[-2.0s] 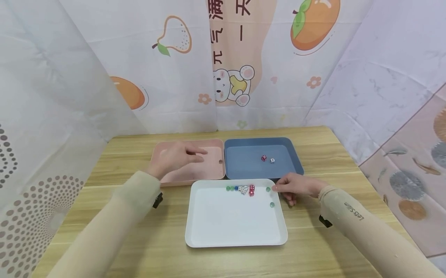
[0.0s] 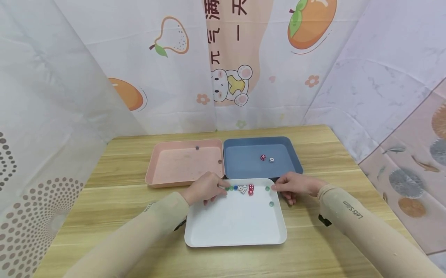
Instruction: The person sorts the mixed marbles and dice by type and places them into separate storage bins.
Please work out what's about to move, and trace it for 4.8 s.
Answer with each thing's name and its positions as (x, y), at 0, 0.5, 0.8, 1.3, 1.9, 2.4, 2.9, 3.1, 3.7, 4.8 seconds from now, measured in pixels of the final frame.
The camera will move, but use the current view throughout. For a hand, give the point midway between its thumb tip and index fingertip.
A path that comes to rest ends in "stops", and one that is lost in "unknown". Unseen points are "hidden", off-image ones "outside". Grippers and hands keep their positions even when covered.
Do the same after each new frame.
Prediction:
green glass marble: (227, 188) (224, 189) (226, 191) (225, 183) (217, 168) (208, 161) (199, 156) (197, 154) (192, 150) (189, 156)
left hand: (226, 193) (224, 195) (225, 197) (224, 188) (215, 171) (207, 163) (198, 158) (196, 157) (191, 154) (190, 159)

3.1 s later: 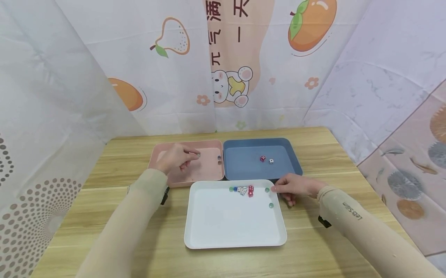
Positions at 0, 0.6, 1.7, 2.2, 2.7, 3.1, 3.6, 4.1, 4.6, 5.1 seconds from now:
green glass marble: (198, 155) (194, 151) (191, 157) (191, 157) (224, 151) stops
left hand: (196, 158) (191, 155) (189, 160) (189, 159) (195, 154) (215, 163) (234, 187) (236, 187) (233, 191) (231, 192)

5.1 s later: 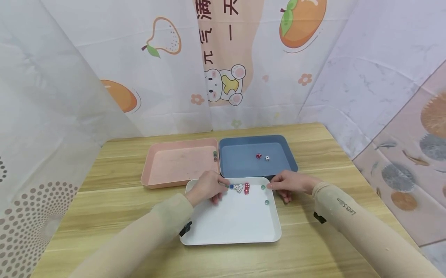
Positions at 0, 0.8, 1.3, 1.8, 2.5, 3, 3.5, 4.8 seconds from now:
green glass marble: (227, 187) (228, 188) (228, 188) (228, 181) (223, 170) (215, 162) (206, 157) (186, 143)
left hand: (227, 190) (226, 194) (228, 193) (228, 185) (223, 174) (215, 166) (207, 159) (187, 145)

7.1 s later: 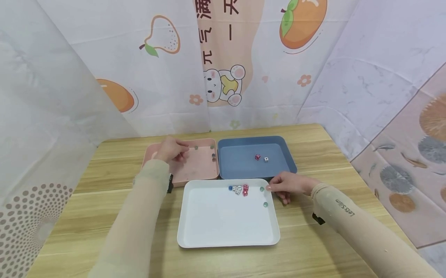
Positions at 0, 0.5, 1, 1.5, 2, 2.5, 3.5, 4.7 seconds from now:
left hand: (186, 148) (194, 152) (213, 168) (225, 183) (230, 187) (233, 188) (231, 192) (227, 195)

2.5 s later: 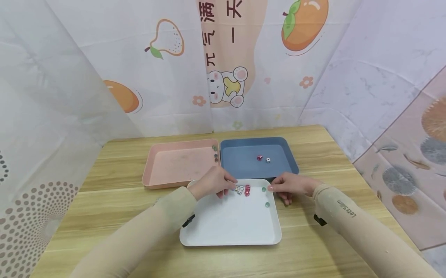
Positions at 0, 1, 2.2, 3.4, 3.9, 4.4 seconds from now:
blue glass marble: (233, 188) (232, 187) (229, 190) (227, 175) (217, 164) (207, 154)
left hand: (235, 188) (233, 192) (229, 194) (226, 178) (215, 166) (206, 157)

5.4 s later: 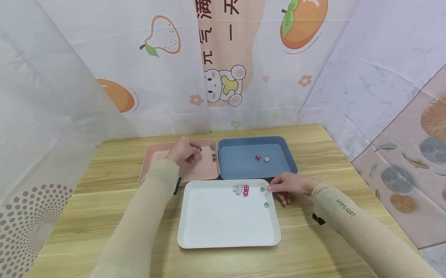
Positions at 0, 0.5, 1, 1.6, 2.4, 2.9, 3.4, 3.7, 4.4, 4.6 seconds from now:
left hand: (198, 152) (197, 153) (196, 155) (197, 156) (196, 154) (192, 151) (198, 157) (205, 168) (193, 187) (184, 193)

